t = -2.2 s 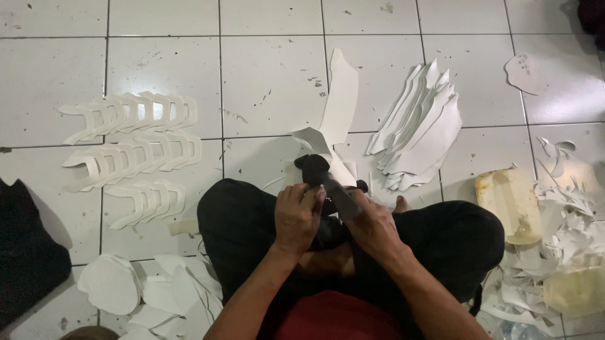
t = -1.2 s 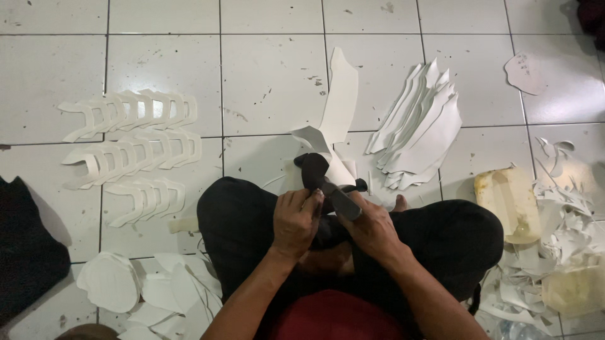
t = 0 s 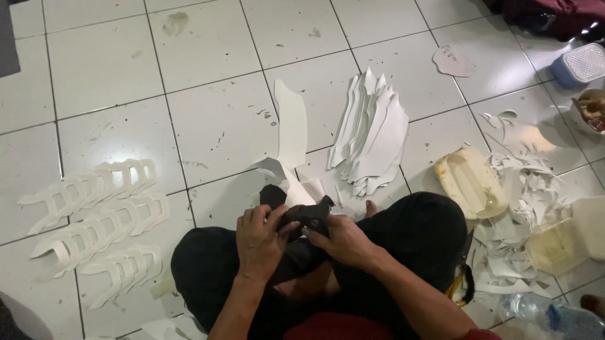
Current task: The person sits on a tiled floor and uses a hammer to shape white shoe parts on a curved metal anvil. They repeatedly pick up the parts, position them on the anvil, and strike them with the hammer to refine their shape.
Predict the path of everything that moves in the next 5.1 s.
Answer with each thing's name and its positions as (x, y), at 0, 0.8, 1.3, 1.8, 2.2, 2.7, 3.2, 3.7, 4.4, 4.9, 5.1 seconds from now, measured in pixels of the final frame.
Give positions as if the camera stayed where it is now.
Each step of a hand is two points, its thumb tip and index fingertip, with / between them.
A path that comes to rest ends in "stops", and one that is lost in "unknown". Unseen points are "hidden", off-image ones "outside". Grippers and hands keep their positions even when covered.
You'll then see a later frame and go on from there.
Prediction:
dark metal hammer: (310, 215) (363, 180) (346, 185) (356, 176) (336, 182) (340, 175) (342, 177) (349, 175) (299, 217) (302, 213) (301, 210)
long white shoe panel: (293, 187) (296, 195) (352, 168) (377, 149) stops
long white shoe panel: (292, 125) (292, 125) (292, 125) (292, 125) (292, 125) (292, 137) (318, 103) (291, 220) (269, 270) (283, 245) (281, 244)
left hand: (296, 223)/(285, 209) (314, 167)/(309, 161) (419, 122)/(425, 112) (391, 83)/(370, 71) (295, 121)/(283, 114) (293, 132)/(270, 123) (312, 78)/(300, 76) (283, 208)/(277, 179) (269, 265)/(271, 246) (281, 215)/(273, 203) (275, 212)/(272, 201)
right hand: (306, 232)/(314, 234) (353, 185)/(354, 193) (332, 192)/(336, 202) (346, 179)/(346, 190) (328, 190)/(332, 195) (332, 182)/(336, 189) (334, 184)/(334, 194) (339, 180)/(339, 193) (301, 235)/(303, 220) (300, 226)/(308, 222) (300, 225)/(306, 222)

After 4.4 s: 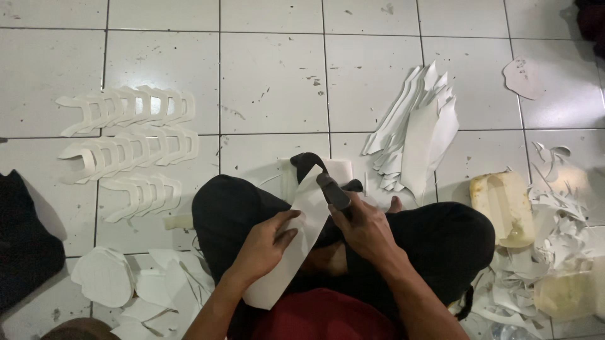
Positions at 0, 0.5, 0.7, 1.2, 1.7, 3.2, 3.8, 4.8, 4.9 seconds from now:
dark metal hammer: (336, 194) (341, 190) (340, 187) (350, 184) (346, 177) (339, 176) (338, 180) (339, 188) (336, 194)
long white shoe panel: (294, 236) (314, 215) (313, 213) (308, 218) (304, 222) stops
left hand: (296, 231)/(301, 213) (320, 186)/(314, 172) (316, 182)/(314, 170) (311, 182)/(320, 172) (307, 188)/(318, 175) (316, 180)/(317, 181) (315, 185)/(313, 187) (314, 188)/(307, 195) (317, 186)/(308, 193)
right hand: (334, 211)/(339, 198) (336, 203)/(344, 200) (336, 201)/(341, 200) (340, 199)/(347, 198) (342, 189)/(348, 174) (338, 189)/(345, 180) (336, 193)/(345, 185) (338, 197)/(343, 187) (326, 212)/(331, 187)

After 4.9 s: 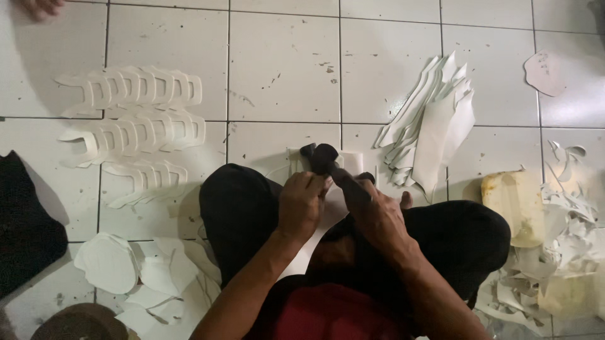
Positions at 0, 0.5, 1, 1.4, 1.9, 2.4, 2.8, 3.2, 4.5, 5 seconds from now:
dark metal hammer: (352, 188) (358, 178) (356, 183) (356, 182) (353, 186) (349, 192) (348, 190) (341, 195) (469, 129) (352, 178)
long white shoe panel: (323, 220) (324, 219) (323, 221) (324, 221) (323, 221) (324, 221) (324, 222) (322, 225) (380, 121) (330, 156)
left hand: (332, 179)/(323, 186) (334, 180)/(329, 178) (335, 182)/(322, 169) (334, 184)/(326, 177) (331, 184)/(328, 180) (332, 182)/(326, 180) (329, 181)/(327, 184) (328, 185)/(321, 192) (329, 176)/(327, 168) (329, 170)/(327, 165)
right hand: (341, 206)/(346, 180) (354, 191)/(364, 186) (351, 192)/(360, 187) (351, 190)/(358, 188) (350, 196)/(356, 188) (346, 204)/(355, 196) (354, 206)/(357, 196) (346, 209)/(348, 198) (436, 137)/(441, 138) (348, 196)/(357, 179)

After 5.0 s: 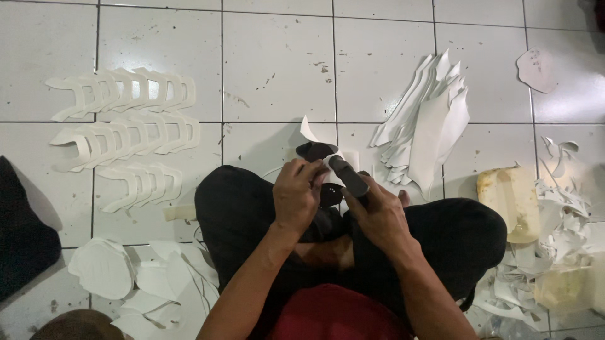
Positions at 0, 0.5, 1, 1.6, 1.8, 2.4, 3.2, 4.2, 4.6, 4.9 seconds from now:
long white shoe panel: (326, 157) (330, 165) (328, 165) (331, 164) (332, 164) (334, 157) (333, 160) (334, 158) (342, 159) (342, 155)
left hand: (325, 170)/(324, 166) (326, 171)/(323, 165) (318, 172)/(322, 168) (331, 168)/(330, 165) (328, 171)/(327, 173) (324, 178)/(323, 177) (333, 175)/(329, 171) (325, 179)/(319, 183) (327, 178)/(319, 182) (331, 179)/(325, 176)
right hand: (345, 196)/(353, 179) (345, 186)/(362, 185) (344, 190)/(352, 175) (349, 184)/(361, 182) (346, 182)/(361, 178) (346, 190)/(356, 181) (350, 184)/(361, 183) (347, 191)/(361, 189) (343, 202)/(351, 191) (343, 195)/(355, 186)

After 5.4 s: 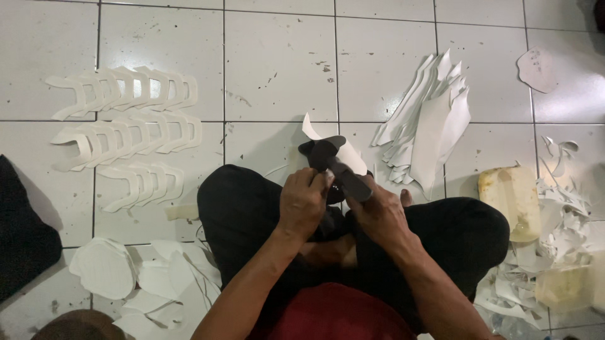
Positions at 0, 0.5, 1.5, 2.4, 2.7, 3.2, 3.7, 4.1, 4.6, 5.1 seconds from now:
dark metal hammer: (351, 182) (357, 185) (350, 197) (351, 195) (405, 162) (385, 152) (369, 154) (369, 160) stops
long white shoe panel: (430, 139) (430, 139) (430, 139) (430, 139) (430, 139) (430, 139) (430, 139) (436, 120) (437, 119) (461, 103)
long white shoe panel: (346, 155) (345, 153) (347, 159) (345, 157) (348, 161) (366, 177) (342, 215) (314, 220) (307, 220) (308, 219)
left hand: (331, 176)/(323, 184) (330, 178)/(323, 184) (327, 185)/(324, 181) (333, 188)/(334, 168) (337, 177)/(333, 171) (352, 187)/(346, 194) (294, 220)/(296, 226) (249, 220)/(254, 223) (241, 214)/(246, 216) (242, 213)/(247, 215)
right hand: (346, 195)/(355, 188) (351, 193)/(358, 185) (349, 205)/(350, 194) (354, 206)/(358, 202) (400, 167)/(400, 174) (385, 156)/(387, 170) (374, 143)/(375, 159) (418, 134)/(432, 129) (425, 154)/(437, 142) (458, 129)/(472, 121)

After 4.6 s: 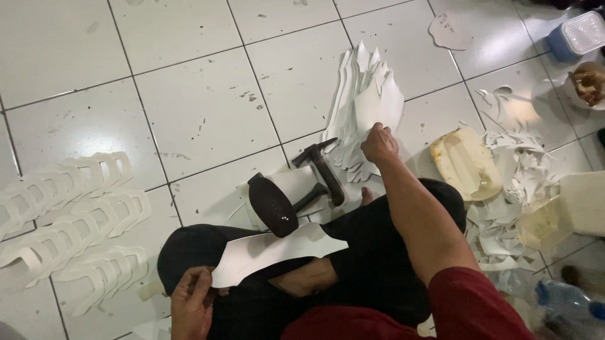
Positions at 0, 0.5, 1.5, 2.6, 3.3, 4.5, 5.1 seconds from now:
long white shoe panel: (371, 109) (384, 89) (373, 108) stops
long white shoe panel: (279, 249) (281, 248) (276, 247) (424, 120) (386, 103) stops
left hand: (207, 271)/(214, 270) (206, 271)/(213, 271) (210, 276)/(215, 276) (319, 275)/(319, 274) (323, 281)/(313, 283) (204, 224)/(189, 225) (164, 189)/(159, 191)
right hand: (370, 146)/(378, 131) (387, 116)/(398, 104) (343, 206)/(339, 214) (448, 163)/(448, 147) (404, 154)/(403, 150) (357, 194)/(361, 186) (355, 186)/(360, 184)

